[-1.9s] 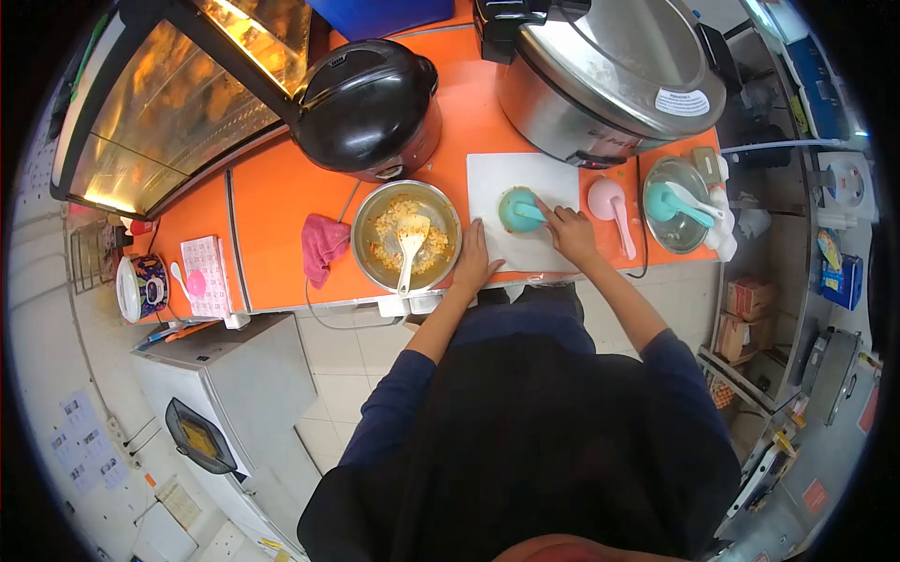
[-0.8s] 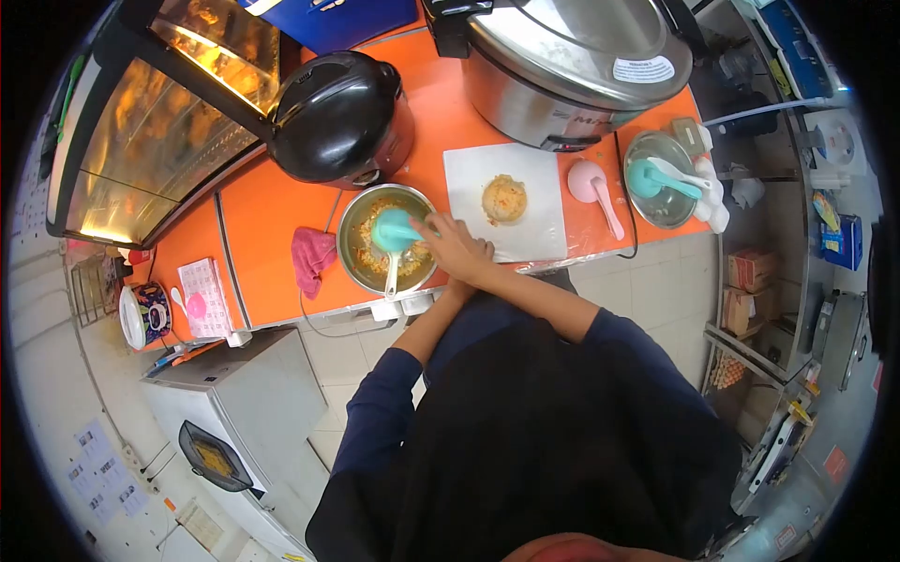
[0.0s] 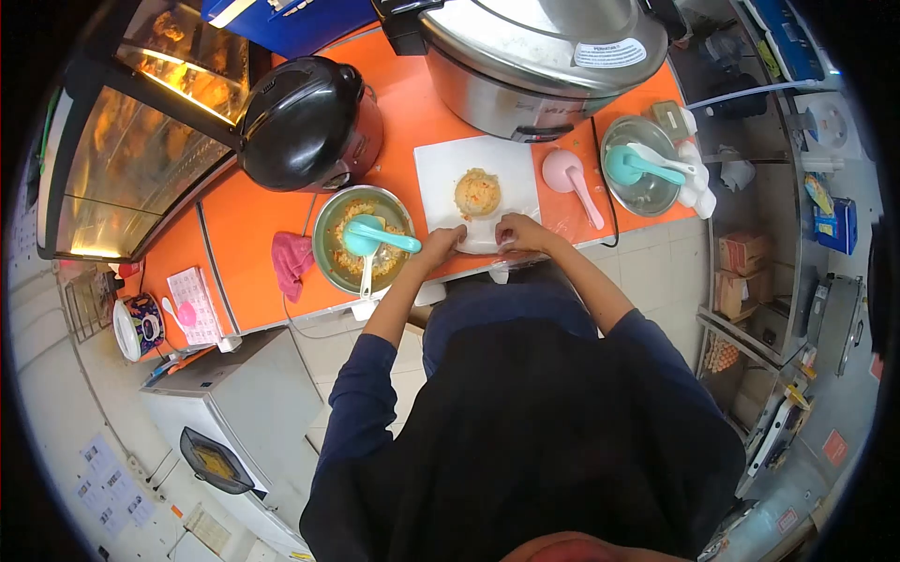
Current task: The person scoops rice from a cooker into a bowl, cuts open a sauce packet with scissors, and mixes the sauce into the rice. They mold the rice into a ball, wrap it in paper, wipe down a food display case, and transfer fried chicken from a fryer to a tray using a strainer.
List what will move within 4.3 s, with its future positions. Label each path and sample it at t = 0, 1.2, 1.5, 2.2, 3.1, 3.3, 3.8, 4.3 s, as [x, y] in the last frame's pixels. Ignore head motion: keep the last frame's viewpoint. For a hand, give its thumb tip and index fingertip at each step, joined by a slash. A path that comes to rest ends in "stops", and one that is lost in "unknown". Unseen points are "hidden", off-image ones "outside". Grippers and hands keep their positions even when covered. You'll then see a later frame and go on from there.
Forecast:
white paper rice wrapper: [478, 195] [482, 214] [482, 214] [478, 214] [485, 225] stops
left hand: [460, 250]/[460, 238] [444, 220]/[448, 224] [473, 251]/[479, 229] [499, 255]/[491, 226] [459, 252]/[460, 237] [457, 244]/[461, 232] [456, 208]/[459, 192] [466, 244]/[466, 234]
right hand: [503, 252]/[503, 240] [530, 210]/[529, 211] [523, 197]/[524, 183] [483, 201]/[480, 199] [520, 240]/[516, 227] [525, 232]/[516, 224] [511, 212]/[508, 201] [501, 218]/[508, 217]

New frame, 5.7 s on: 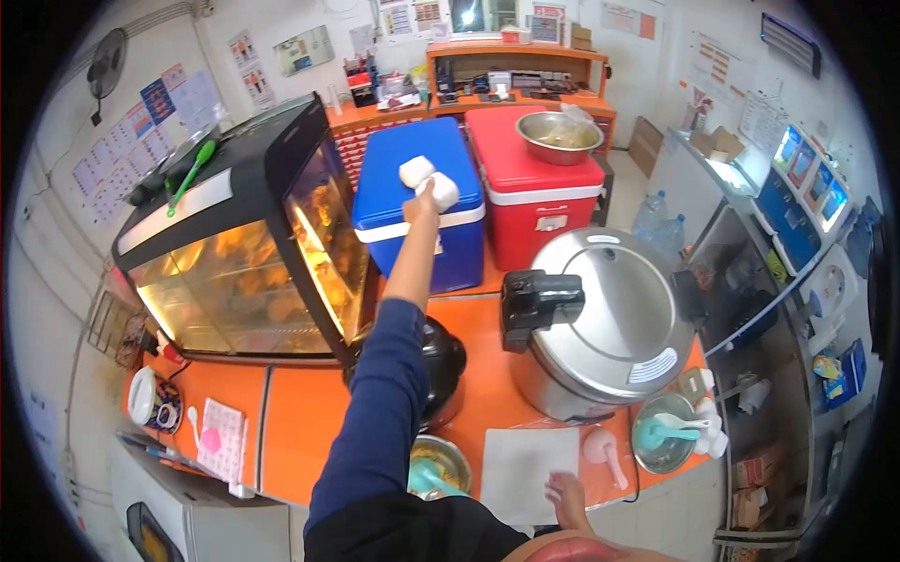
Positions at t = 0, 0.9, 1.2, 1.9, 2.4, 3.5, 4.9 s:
pink cloth: [345, 468] [345, 468] [345, 468] [345, 468] [345, 468] [345, 468] [332, 448]
sliding glass display case door: [274, 288] [274, 288] [274, 288] [274, 288] [274, 288] [274, 288] [241, 288]
left hand: [429, 178]/[419, 192] outside outside outside outside [230, 457]/[229, 449] [249, 310]/[241, 285]
right hand: [562, 477]/[555, 474] [578, 557]/[574, 560] outside outside outside [264, 444]/[263, 442] [319, 459]/[328, 454]

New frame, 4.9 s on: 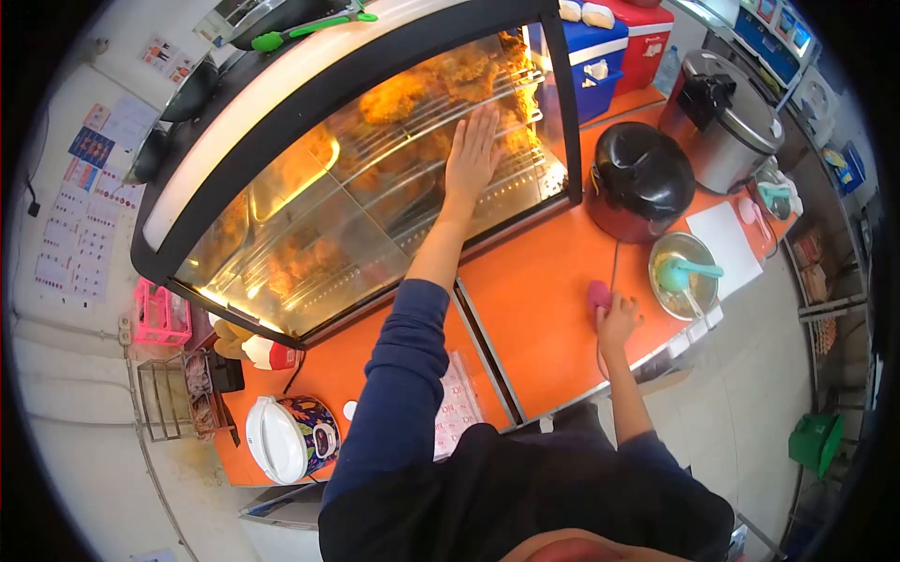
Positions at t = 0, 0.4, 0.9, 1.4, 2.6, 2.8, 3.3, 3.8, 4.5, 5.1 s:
pink cloth: [599, 296] [585, 246] [530, 159] [450, 214] [556, 251] [594, 294] [682, 476] [668, 486] [667, 451] [667, 440]
sliding glass display case door: [443, 148] [433, 160] [319, 230] [319, 230] [319, 230] [319, 230] hidden hidden hidden hidden
rectangular metal tray: hidden hidden hidden hidden [485, 226] [532, 259] [723, 420] [727, 463] [707, 466] [695, 463]
left hand: [501, 153]/[495, 116] [442, 191]/[434, 156] [430, 330]/[408, 304] [382, 381]/[358, 370] [403, 398]/[387, 386] [418, 384]/[406, 369] [589, 348]/[595, 331] [641, 307]/[642, 301] [747, 331]/[743, 331] [725, 331]/[725, 331]
right hand: [606, 310]/[614, 296] [610, 234]/[604, 224] [536, 158]/[533, 151] [458, 198]/[466, 193] [562, 232]/[567, 228] [606, 277]/[607, 276] [701, 479]/[702, 473] [678, 500]/[677, 502] [670, 461]/[667, 463] [666, 450]/[660, 452]

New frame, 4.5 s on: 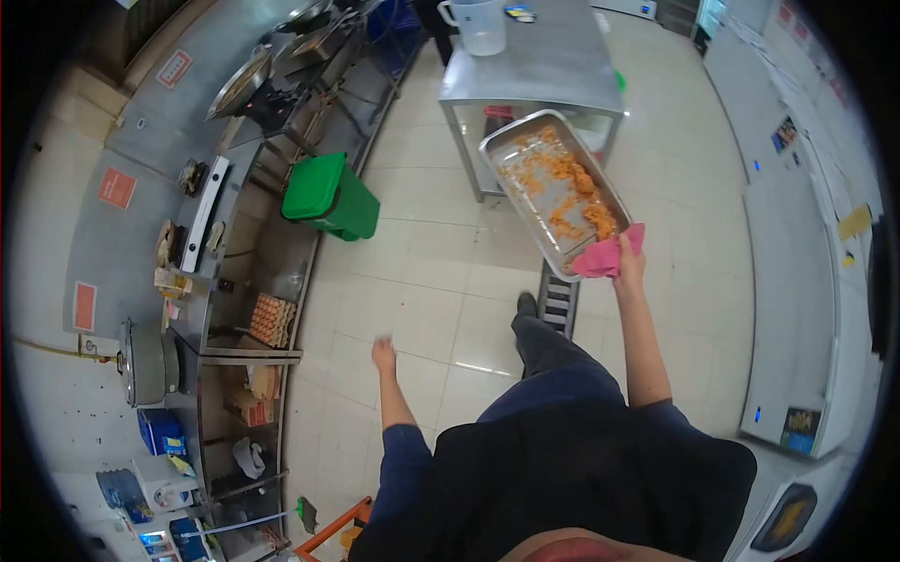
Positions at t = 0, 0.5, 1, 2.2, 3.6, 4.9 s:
pink cloth: [607, 253] [592, 268] [586, 345] [316, 112] [371, 227] [509, 295]
rectangular metal tray: [557, 192] [565, 209] [608, 250] stops
long-handled wire strainer: hidden [325, 17] [325, 17] [328, 7] [276, 41] [599, 174]
batch of fried chicken pieces: hidden [324, 18] [324, 18] [339, 11] [333, 58] [621, 224]
left hand: [387, 343]/[392, 346] [418, 359]/[416, 357] [327, 237]/[328, 231] [317, 108]/[312, 116] [378, 214]/[377, 220] [529, 272]/[538, 282]
right hand: [621, 237]/[621, 235] [611, 255]/[617, 256] [582, 329]/[592, 337] [381, 17]/[390, 15] [251, 287]/[256, 314] [466, 411]/[495, 434]

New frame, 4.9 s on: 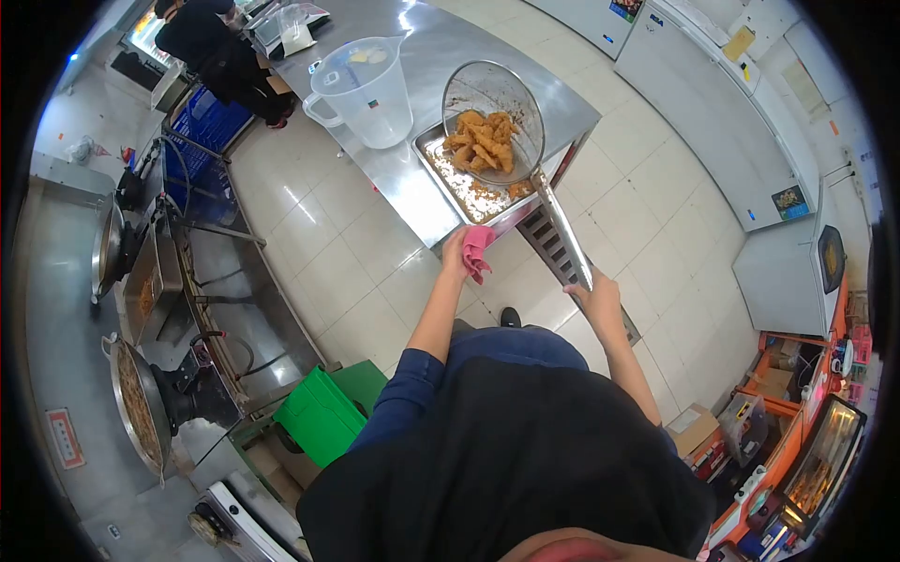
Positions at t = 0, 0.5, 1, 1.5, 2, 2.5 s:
pink cloth: [477, 251] [474, 243] [473, 239] [472, 237] [475, 242] [395, 333]
long-handled wire strainer: [494, 124] [486, 121] [482, 118] [478, 132] [496, 91] [445, 70]
batch of fried chicken pieces: [481, 142] [480, 136] [478, 139] [474, 159] stops
left hand: [467, 228]/[475, 227] [458, 220]/[468, 219] [457, 217]/[470, 216] [457, 213]/[469, 214] [460, 220]/[474, 220] [372, 324]/[384, 311]
right hand: [569, 289]/[588, 276] [575, 283]/[593, 276] [578, 278]/[593, 272] [585, 284]/[600, 278] [597, 270]/[610, 269] [549, 301]/[563, 304]

